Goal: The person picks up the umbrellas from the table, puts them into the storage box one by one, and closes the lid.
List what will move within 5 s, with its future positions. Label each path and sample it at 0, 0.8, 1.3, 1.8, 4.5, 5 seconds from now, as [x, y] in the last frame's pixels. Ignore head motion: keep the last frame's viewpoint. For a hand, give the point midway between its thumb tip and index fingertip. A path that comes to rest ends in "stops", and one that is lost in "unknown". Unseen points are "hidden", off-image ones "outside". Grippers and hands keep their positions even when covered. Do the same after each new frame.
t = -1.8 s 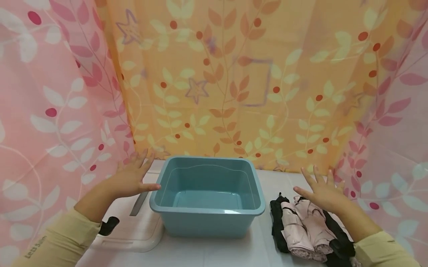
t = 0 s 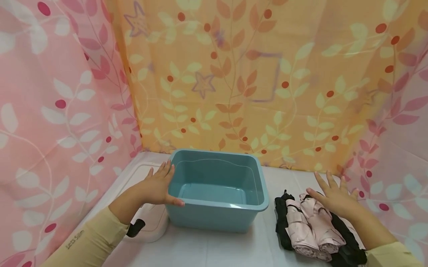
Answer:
right hand: [312, 181] [317, 179] [325, 179] [340, 186] unknown

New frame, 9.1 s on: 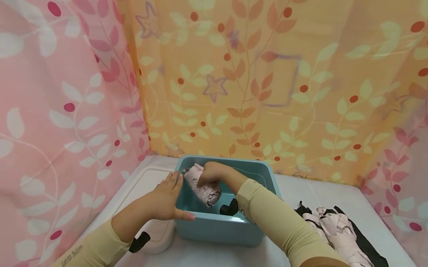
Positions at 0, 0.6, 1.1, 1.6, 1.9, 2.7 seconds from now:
small pale pink umbrella: hidden [200, 186] [204, 201] stops

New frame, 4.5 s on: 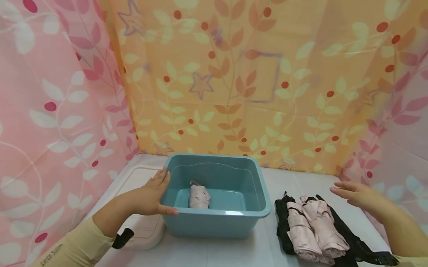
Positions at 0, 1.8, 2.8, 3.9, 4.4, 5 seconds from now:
pink umbrella with black trim: [325, 228] [323, 228] [323, 228] [321, 196] [304, 176] [271, 163]
right hand: [334, 188] [327, 221] [323, 222] [321, 191] [302, 168] [269, 157]

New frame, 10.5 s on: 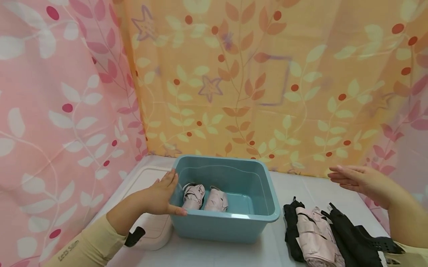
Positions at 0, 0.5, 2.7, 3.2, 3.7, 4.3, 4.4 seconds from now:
black umbrella with wrist loop: [352, 238] [352, 238] hidden hidden hidden [314, 177] [307, 173]
right hand: [334, 171] [359, 200] unknown

